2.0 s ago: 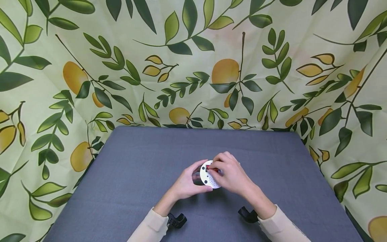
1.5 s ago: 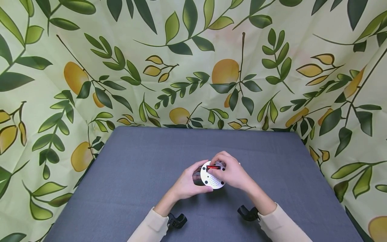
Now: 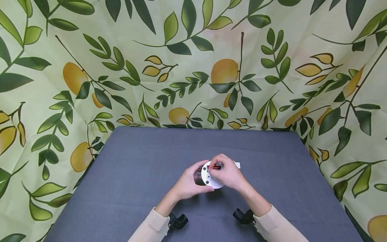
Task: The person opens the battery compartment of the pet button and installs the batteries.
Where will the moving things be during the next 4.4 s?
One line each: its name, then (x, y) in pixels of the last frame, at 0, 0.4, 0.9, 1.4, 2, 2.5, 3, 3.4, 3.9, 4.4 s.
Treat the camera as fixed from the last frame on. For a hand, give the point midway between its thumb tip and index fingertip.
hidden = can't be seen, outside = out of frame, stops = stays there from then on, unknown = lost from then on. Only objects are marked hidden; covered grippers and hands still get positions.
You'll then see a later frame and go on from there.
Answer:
right hand: (212, 172) (214, 171) (214, 170) (218, 166) (230, 158) (236, 159) (236, 163) stops

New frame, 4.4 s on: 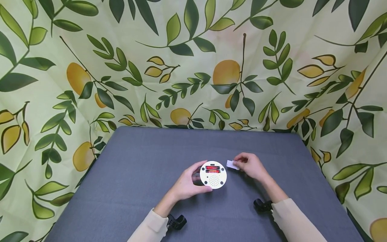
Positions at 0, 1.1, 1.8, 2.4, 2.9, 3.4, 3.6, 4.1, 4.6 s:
white battery cover: (233, 165) (229, 162) (219, 163) (215, 167) stops
right hand: (236, 164) (233, 162) (221, 163) (217, 166) stops

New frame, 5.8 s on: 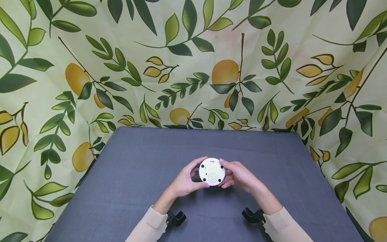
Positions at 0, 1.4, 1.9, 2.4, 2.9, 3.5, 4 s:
white pet button with green top: (212, 172) (210, 166) (210, 166) (208, 164) (209, 162) (208, 163) (207, 165)
left hand: (211, 173) (204, 164) (205, 166) (205, 163) (206, 162) (207, 163) (206, 166)
right hand: (220, 169) (220, 166) (220, 167) (218, 165) (217, 161) (215, 164) (214, 166)

